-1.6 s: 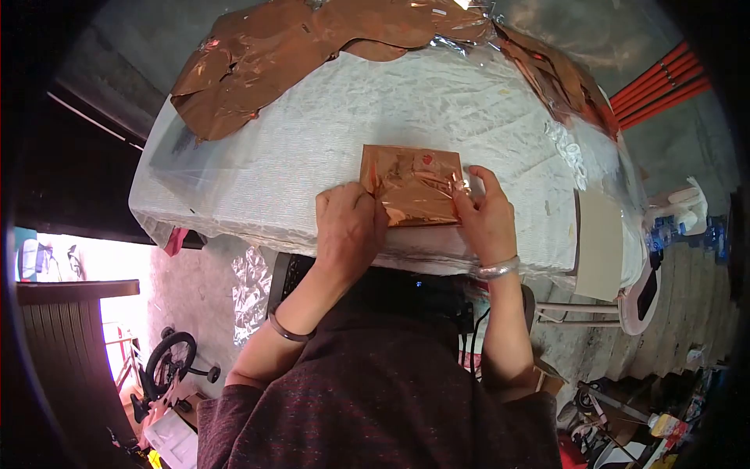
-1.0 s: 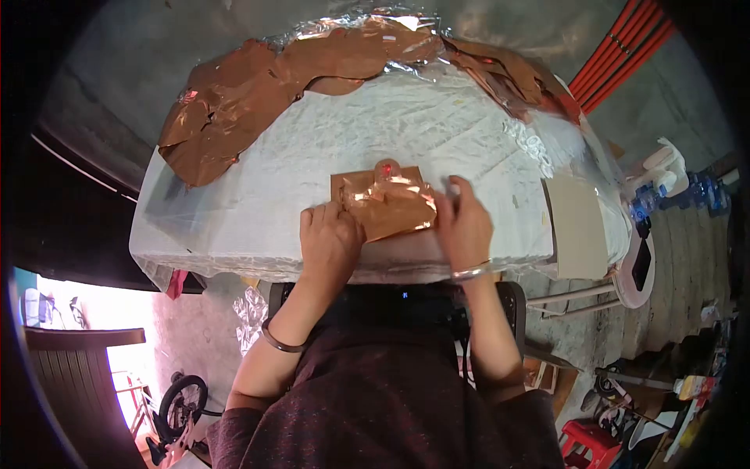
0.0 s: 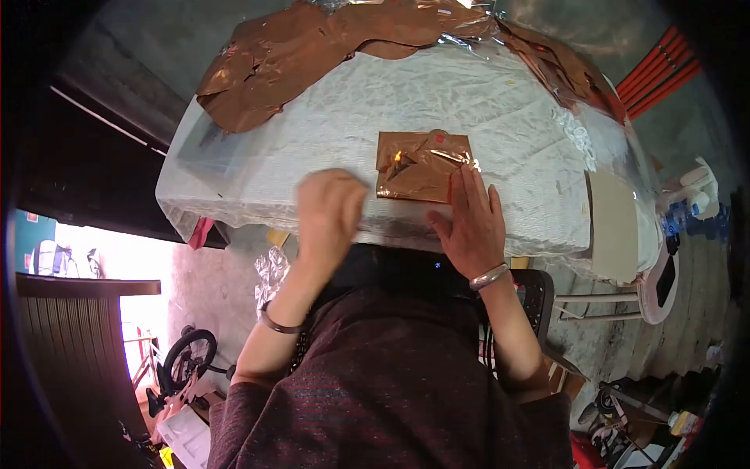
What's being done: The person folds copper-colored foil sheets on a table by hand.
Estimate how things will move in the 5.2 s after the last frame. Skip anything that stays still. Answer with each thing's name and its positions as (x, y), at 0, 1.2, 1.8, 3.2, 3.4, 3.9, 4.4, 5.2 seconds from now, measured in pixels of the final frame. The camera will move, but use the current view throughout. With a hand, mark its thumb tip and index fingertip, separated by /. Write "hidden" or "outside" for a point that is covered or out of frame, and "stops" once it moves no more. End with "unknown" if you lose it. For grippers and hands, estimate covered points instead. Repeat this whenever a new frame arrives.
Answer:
folded copper foil balloon: (424, 166) (425, 158) (418, 260) (425, 284) (448, 210) (405, 176) (402, 160) (397, 151)
left hand: (369, 197)/(368, 190) (409, 191)/(409, 185) (355, 215)/(367, 206) (394, 298)/(411, 255) (404, 208)/(435, 181) (399, 217)/(410, 167) (396, 124)/(408, 95) (418, 145)/(426, 118)
right hand: (431, 214)/(459, 172) (454, 191)/(452, 168) (473, 241)/(477, 243) (443, 277)/(438, 251) (482, 191)/(469, 157) (483, 187)/(483, 175) (454, 191)/(467, 164) (433, 197)/(455, 160)

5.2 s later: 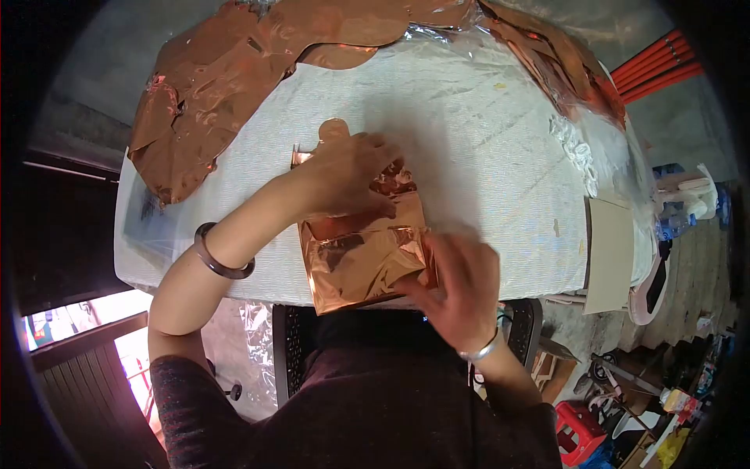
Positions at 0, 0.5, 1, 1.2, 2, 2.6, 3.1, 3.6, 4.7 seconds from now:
left hand: (388, 207)/(395, 163) (393, 194)/(392, 177) (405, 200)/(412, 183) (409, 204)/(413, 190) (393, 205)/(406, 200) (394, 206)/(399, 202) (392, 213)/(400, 206) (394, 204)/(389, 200) (388, 193)/(384, 184)
right hand: (411, 283)/(437, 238) (391, 307)/(400, 263) (392, 306)/(400, 265) (392, 307)/(400, 266) (394, 308)/(402, 265) (395, 309)/(402, 266) (394, 308)/(403, 264) (395, 308)/(403, 264) (389, 295)/(389, 232)

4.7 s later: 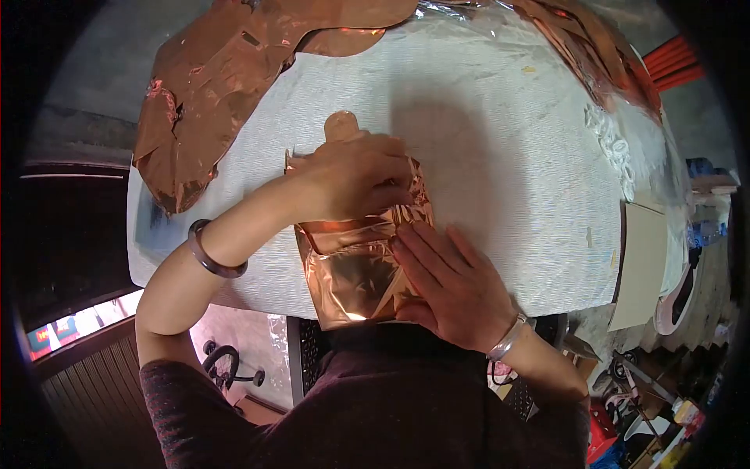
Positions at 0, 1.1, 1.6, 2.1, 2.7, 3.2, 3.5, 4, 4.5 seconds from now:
folded copper foil balloon: (361, 230) (360, 230) (363, 229) (365, 226) (370, 231) (368, 230) (369, 231) (369, 229) (384, 201)
left hand: (401, 199)/(397, 189) (371, 275)/(377, 233) (382, 274)/(401, 215) (383, 275)/(402, 215) (385, 271)/(401, 216) (383, 277)/(400, 216) (379, 269)/(398, 214) (378, 265)/(399, 216) (261, 218)/(275, 189)
right hand: (400, 314)/(402, 246) (399, 309)/(404, 246) (408, 304)/(410, 242) (434, 257)/(414, 229) (455, 258)/(452, 253) (447, 239)/(446, 234) (451, 265)/(450, 258) (415, 215)/(419, 218) (440, 200)/(441, 206)

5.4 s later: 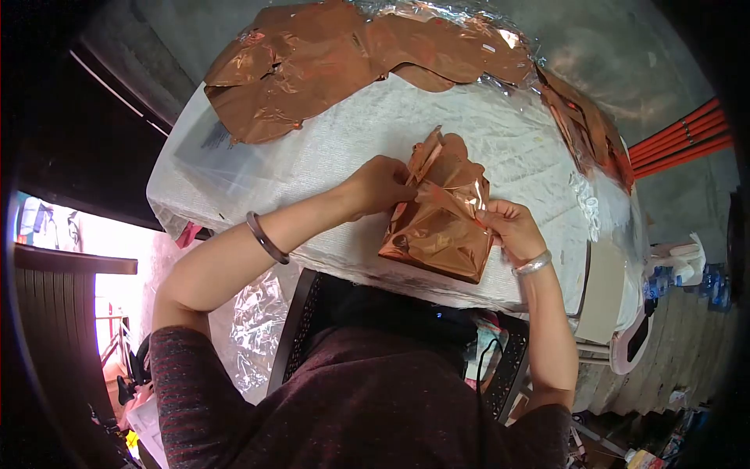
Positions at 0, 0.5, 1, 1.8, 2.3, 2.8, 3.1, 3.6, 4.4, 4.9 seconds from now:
folded copper foil balloon: (441, 208) (440, 208) (441, 203) (452, 192) (459, 185) (464, 225) (456, 260) (458, 287) (456, 339) (450, 358)
left hand: (416, 191)/(409, 193) (412, 193)/(406, 172) (408, 183)/(394, 164) (425, 175)/(422, 167) (428, 167)/(413, 145) (428, 214)/(426, 204) (420, 249)/(420, 231) (433, 273)/(432, 263) (429, 298)/(457, 284) (392, 322)/(402, 351)
right hand: (478, 212)/(476, 216) (477, 212)/(474, 214) (476, 214)/(476, 216) (490, 209)/(487, 203) (495, 207)/(492, 202) (512, 248)/(502, 243) (507, 273)/(496, 269) (509, 302)/(497, 293) (520, 318)/(513, 304) (523, 326)/(517, 326)

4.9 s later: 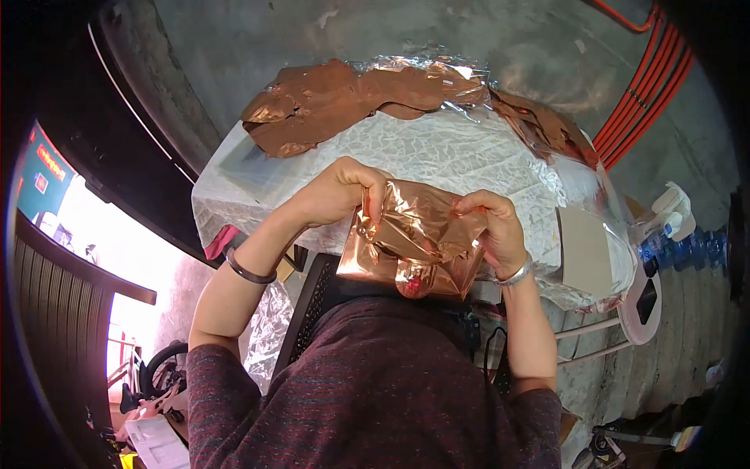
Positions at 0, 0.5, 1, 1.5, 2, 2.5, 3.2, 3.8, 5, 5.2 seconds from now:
folded copper foil balloon: (415, 237) (420, 247) (420, 264) (419, 181) (442, 208) (432, 205) (438, 181) (416, 194) (414, 212) (416, 213)
left hand: (369, 206)/(375, 218) (365, 212)/(362, 222) (374, 253)/(387, 252) (384, 213)/(392, 205) (411, 225)/(408, 190) (396, 207)/(400, 184) (393, 222)/(421, 197) (396, 204)/(407, 201) (383, 222)/(393, 223) (386, 222)/(398, 221)
right hand: (468, 210)/(461, 209) (465, 210)/(460, 209) (460, 223)/(441, 217) (486, 207)/(467, 187) (437, 231)/(441, 215) (468, 220)/(450, 209) (455, 212)/(452, 196) (446, 213)/(438, 204) (446, 195)/(452, 196) (445, 193)/(453, 200)

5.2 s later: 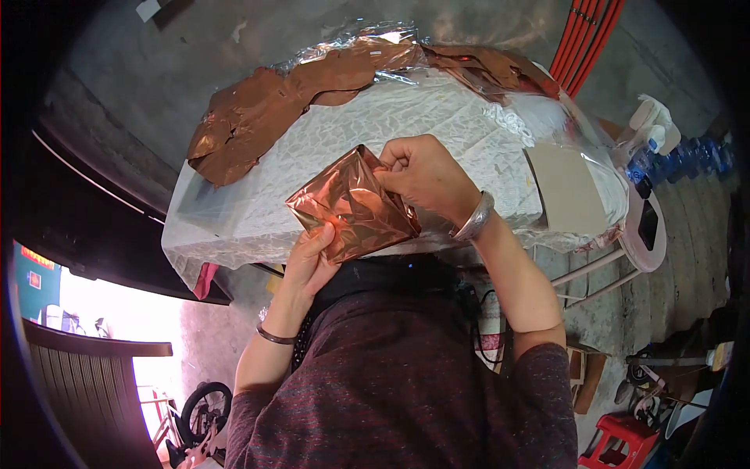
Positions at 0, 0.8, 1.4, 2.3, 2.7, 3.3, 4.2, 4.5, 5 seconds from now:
folded copper foil balloon: (353, 205) (352, 202) (352, 201) (352, 205) (362, 208) (373, 219) (371, 210) (366, 213) (365, 217)
left hand: (327, 223)/(340, 218) (326, 224)/(340, 209) (330, 226)/(337, 216) (331, 227)/(334, 216) (343, 228)/(348, 219) (360, 228)/(365, 223) (358, 224)/(363, 217) stops
right hand: (376, 174)/(387, 179) (391, 204)/(369, 157) (390, 168)/(385, 153) (380, 174)/(373, 176) (391, 173)/(386, 180) (397, 183)/(396, 180) (392, 182)/(390, 180) (387, 179)/(389, 173) (391, 179)/(393, 178)

